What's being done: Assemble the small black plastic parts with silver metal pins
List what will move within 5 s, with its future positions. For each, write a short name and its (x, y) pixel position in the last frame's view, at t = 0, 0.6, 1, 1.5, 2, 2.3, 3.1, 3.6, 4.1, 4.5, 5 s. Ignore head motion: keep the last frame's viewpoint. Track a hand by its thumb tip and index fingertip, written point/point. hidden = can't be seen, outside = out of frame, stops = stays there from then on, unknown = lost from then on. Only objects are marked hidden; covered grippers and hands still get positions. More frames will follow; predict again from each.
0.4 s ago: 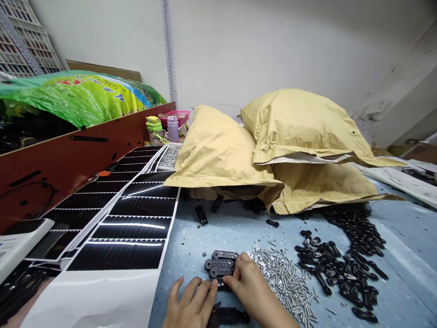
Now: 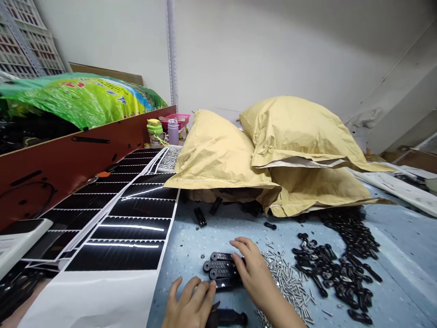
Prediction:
right hand: (235, 255)/(228, 252) (227, 284)/(219, 281) (225, 278)/(225, 282) (229, 284)/(225, 286) (218, 304)/(213, 308) (228, 272)/(232, 285) (223, 270)/(228, 285) (221, 280)/(219, 273) (235, 255)/(233, 258) (225, 257)/(225, 262) (230, 263)/(230, 256)

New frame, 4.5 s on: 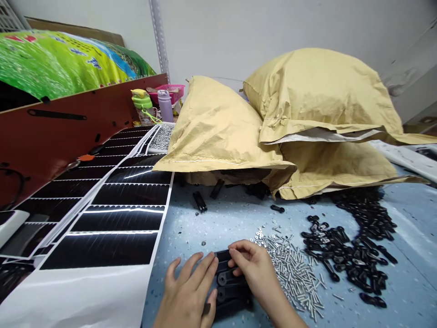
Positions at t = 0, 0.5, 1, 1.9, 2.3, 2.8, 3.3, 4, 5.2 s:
bunch of black plastic hinged arms: (229, 281) (229, 281) (229, 292) outside (217, 311) (226, 286) (218, 300) (208, 288) (208, 288)
bunch of black adhesive strips: hidden hidden hidden (190, 298) (153, 308) hidden hidden hidden hidden
left hand: (205, 285)/(220, 260) (211, 282)/(223, 256) (213, 305)/(216, 255) (216, 304)/(225, 278) (183, 287)/(192, 260) (206, 313)/(209, 257) (204, 327)/(209, 292) outside unknown
right hand: (227, 246)/(228, 249) (233, 250)/(233, 243) (235, 284)/(230, 253) (262, 298)/(237, 248) (221, 250)/(220, 270) (208, 327)/(192, 320) (243, 301)/(239, 286) (230, 306)/(235, 291) (268, 268)/(261, 260)

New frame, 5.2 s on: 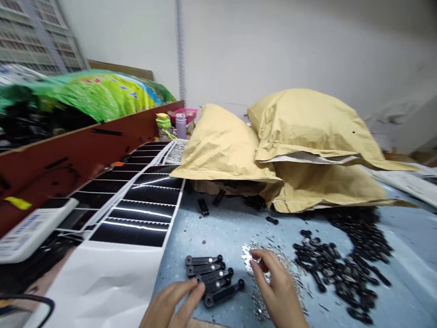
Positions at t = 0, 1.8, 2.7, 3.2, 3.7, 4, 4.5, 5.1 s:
bunch of black adhesive strips: hidden (123, 250) (167, 287) (176, 292) (184, 297) (189, 300) hidden hidden
right hand: (254, 260)/(249, 255) (128, 252)/(127, 250) (193, 272)/(192, 282) (209, 276)/(214, 296) (210, 275)/(217, 295) (206, 285)/(207, 275) (215, 270)/(214, 275) (217, 272)/(218, 268)

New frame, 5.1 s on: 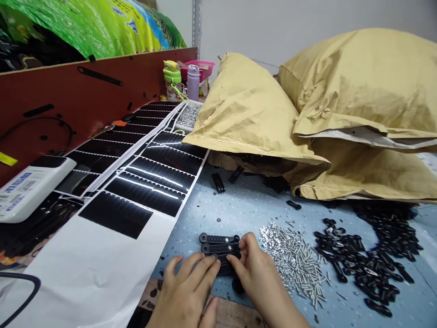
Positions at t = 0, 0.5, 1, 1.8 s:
bunch of black adhesive strips: hidden (203, 280) (192, 294) hidden
left hand: (205, 291)/(222, 262) (203, 288)/(218, 273) (197, 280)/(209, 252) (206, 284)/(214, 251)
right hand: (235, 255)/(236, 251) (219, 283)/(207, 257) (227, 246)/(223, 248) (227, 246)/(225, 245)

